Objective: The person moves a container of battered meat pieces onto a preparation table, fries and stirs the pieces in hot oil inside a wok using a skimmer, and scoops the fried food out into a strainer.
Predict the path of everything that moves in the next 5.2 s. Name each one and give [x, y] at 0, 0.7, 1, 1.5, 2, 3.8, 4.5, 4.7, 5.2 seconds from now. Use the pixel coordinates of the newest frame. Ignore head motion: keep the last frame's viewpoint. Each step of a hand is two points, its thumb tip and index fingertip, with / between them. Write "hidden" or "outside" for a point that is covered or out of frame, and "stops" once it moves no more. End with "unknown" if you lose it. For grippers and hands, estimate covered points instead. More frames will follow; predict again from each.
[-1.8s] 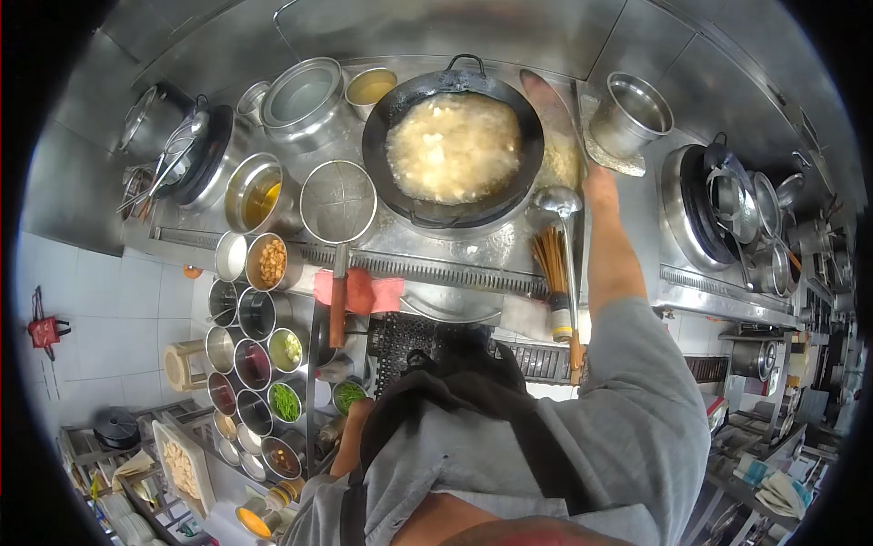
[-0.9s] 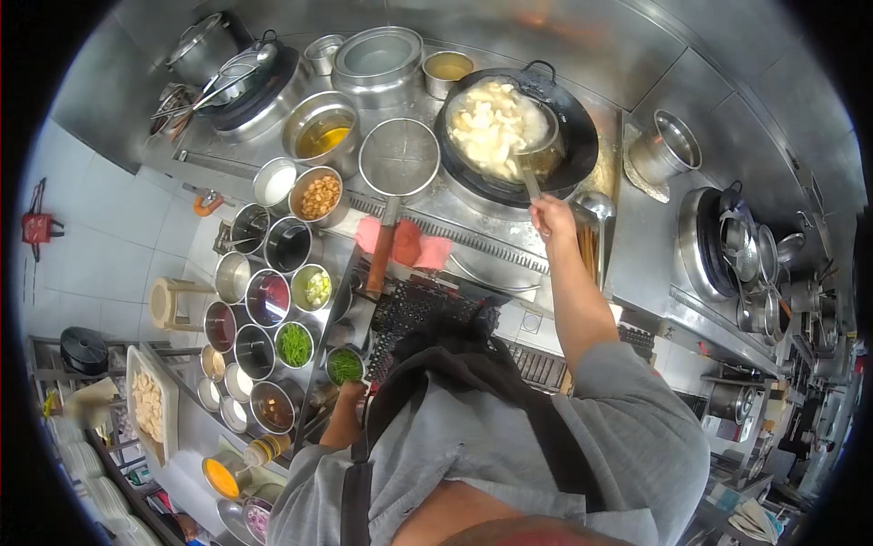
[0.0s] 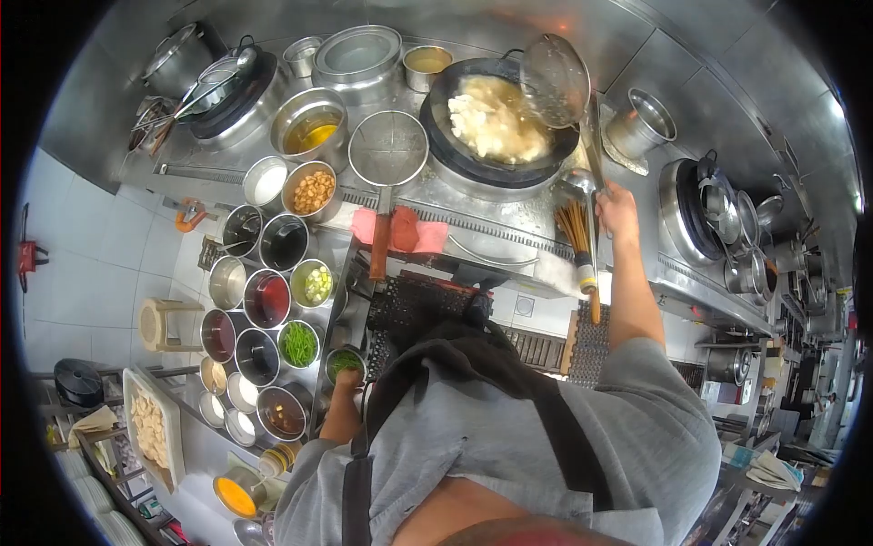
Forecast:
wire mesh skimmer with metal handle: [555, 82] [517, 94] [528, 68] [548, 72] [525, 112] [608, 84] [657, 111] stops
steel ladle with wooden grip: [589, 218] [589, 218] [589, 218] [589, 218] [589, 218] [589, 218] [589, 218] [592, 221] [611, 219]
left hand: [360, 373]/[362, 373] [372, 372]/[374, 376] [373, 363]/[376, 366] [369, 378]/[370, 374] [375, 392]/[376, 387] [395, 339]/[395, 344] [369, 303]/[377, 306] [370, 253]/[384, 260] [397, 242]/[394, 240]
right hand: [597, 195]/[595, 180] [541, 156]/[539, 156] [578, 167]/[575, 151] [594, 184]/[588, 172] [537, 178]/[536, 181] [632, 155]/[631, 149] [630, 272]/[629, 277] [589, 309]/[600, 299] [609, 286]/[611, 278]

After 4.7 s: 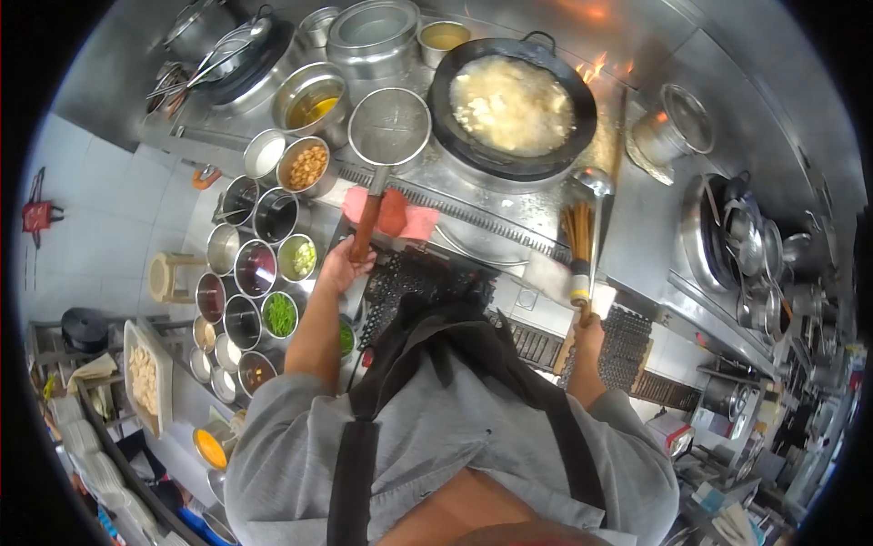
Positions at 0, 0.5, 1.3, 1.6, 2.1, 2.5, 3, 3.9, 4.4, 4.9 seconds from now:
wire mesh skimmer with metal handle: [687, 119] [687, 119] [687, 119] [691, 118] [680, 83] [567, 97] [526, 77] [480, 90] [514, 101] [492, 99]
steel ladle with wooden grip: [597, 228] [615, 232] [597, 206] stops
left hand: [349, 236]/[365, 244] [369, 232]/[368, 228] [427, 182]/[424, 173] [509, 166]/[500, 164] [504, 165]/[500, 163] [412, 255]/[413, 245] [346, 361]/[342, 363] [347, 354]/[349, 354] [354, 341]/[358, 341] [353, 337]/[354, 342]
right hand: [577, 322]/[591, 314] [598, 304]/[603, 296] [678, 245]/[685, 236] [709, 196]/[721, 193] [650, 187]/[652, 183] [583, 188]/[581, 183] [540, 182]/[539, 180] [540, 220]/[536, 197] [563, 219]/[557, 206] [528, 213]/[524, 206]

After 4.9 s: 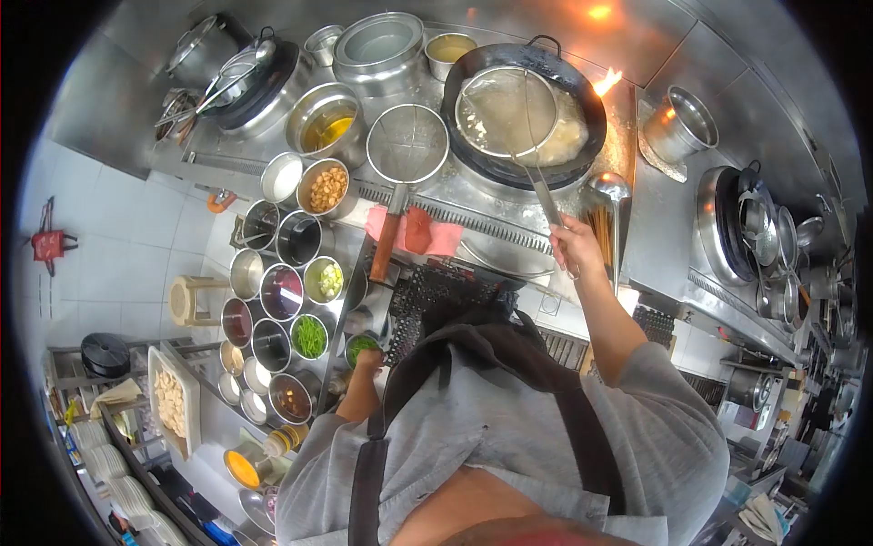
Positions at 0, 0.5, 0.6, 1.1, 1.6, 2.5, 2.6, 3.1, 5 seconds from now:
wire mesh skimmer with metal handle: [507, 112] [643, 50] [651, 55] [648, 60] [552, 104] [527, 79] [540, 74] [564, 115] [646, 72]
left hand: [382, 354]/[384, 359] [396, 344]/[392, 344] [400, 343]/[397, 343] [396, 339]/[393, 339] [389, 357]/[392, 360] [376, 362]/[380, 365] [375, 362]/[379, 365] [383, 371]/[385, 374] [397, 355]/[395, 357]
right hand: [553, 227]/[548, 219] [653, 165]/[650, 153] [660, 157]/[658, 147] [661, 170]/[662, 158] [559, 187]/[558, 186] [585, 213]/[586, 190] [594, 211]/[593, 192] [572, 195]/[569, 195] [657, 164]/[656, 151]

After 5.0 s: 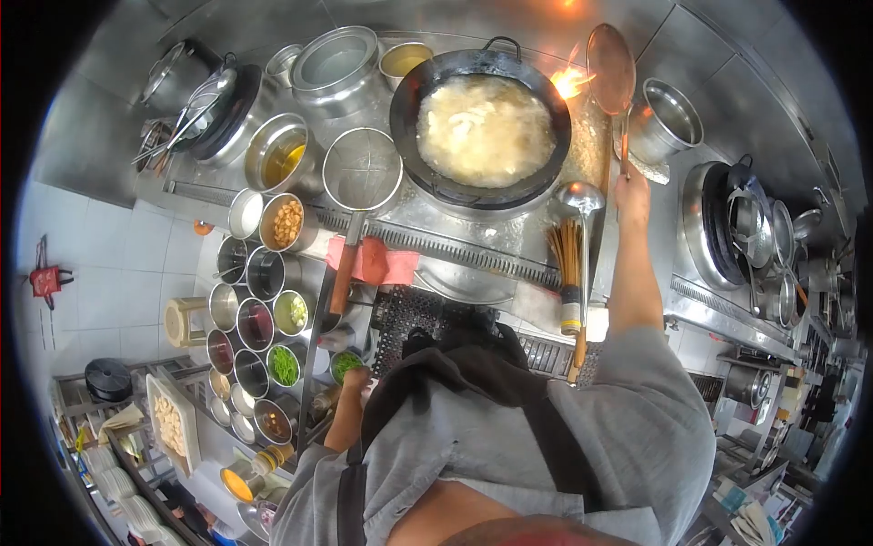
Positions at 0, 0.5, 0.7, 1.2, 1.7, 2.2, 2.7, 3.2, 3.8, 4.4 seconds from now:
wire mesh skimmer with metal handle: [610, 70] [509, 124] [469, 120] [422, 100] [428, 160] [500, 134] [499, 90] [547, 93] [477, 104] [448, 93]
left hand: [370, 376]/[369, 378] [364, 369]/[363, 369] [360, 390]/[359, 389] [356, 399]/[356, 399] [358, 392]/[360, 393] [365, 371]/[365, 367] [455, 248]/[454, 227] [458, 212]/[457, 209] [404, 272]/[406, 260] [356, 396]/[354, 397]
right hand: [624, 176]/[624, 161] [525, 224]/[525, 221] [492, 213]/[493, 209] [504, 240]/[502, 213] [536, 287]/[529, 263] [608, 270]/[603, 245] [564, 199]/[562, 181] [585, 213]/[585, 203] [501, 192]/[498, 192] [513, 222]/[511, 209]

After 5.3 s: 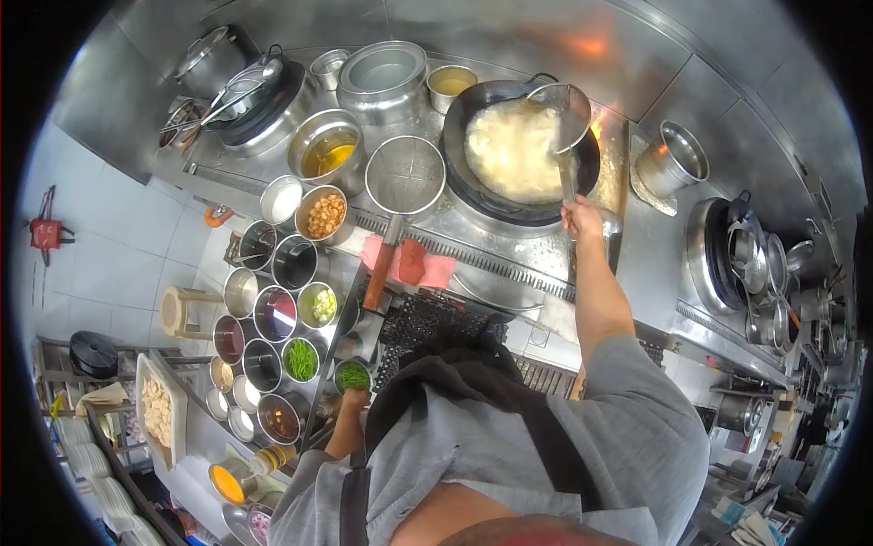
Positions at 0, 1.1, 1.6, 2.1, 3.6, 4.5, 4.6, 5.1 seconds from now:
wire mesh skimmer with metal handle: [557, 119] [589, 113] [616, 140] [579, 137] [524, 157] [533, 143] stops
steel ladle with wooden grip: [608, 232] [608, 232] [608, 232] [608, 232] [608, 232] [612, 268] [608, 272] [644, 248]
left hand: [369, 392]/[369, 394] [379, 392]/[379, 388] [390, 395]/[389, 395] [385, 390]/[384, 383] [365, 397]/[367, 398] [389, 378]/[387, 377] [389, 379]/[386, 379] [414, 347]/[409, 348]
right hand: [566, 202]/[565, 201] [610, 221]/[607, 217] [637, 190]/[635, 184] [607, 234]/[604, 234] [600, 276]/[595, 255] [603, 344]/[614, 337] [596, 353]/[606, 346] [628, 318]/[632, 316]

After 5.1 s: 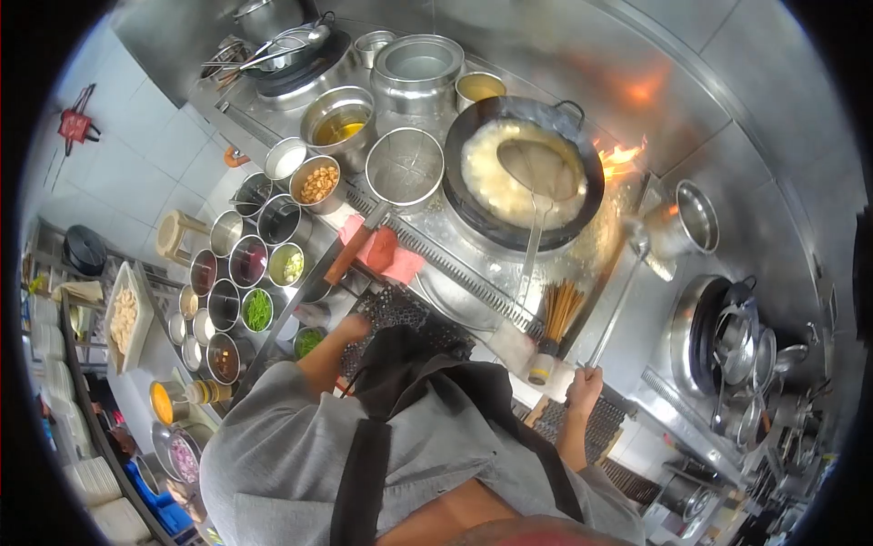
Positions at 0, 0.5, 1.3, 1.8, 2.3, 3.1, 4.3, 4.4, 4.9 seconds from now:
steel ladle with wooden grip: [617, 303] [444, 37] [329, 65] [365, 88] [400, 58] [367, 52] [403, 50] [409, 45] [431, 18]
left hand: [365, 332]/[361, 331] [327, 345]/[328, 344] [369, 129]/[379, 133] [347, 138]/[347, 138] [390, 83]/[386, 85] [357, 76]/[353, 75] [393, 60]/[388, 62] [401, 47]/[396, 48] [418, 34]/[413, 37]
right hand: [580, 369]/[585, 369] [499, 130]/[503, 128] [358, 140]/[361, 142] [453, 360]/[466, 362] [479, 408]/[480, 415] [481, 383]/[485, 390] [471, 400]/[473, 406] [469, 403]/[470, 409] [555, 363]/[563, 366]

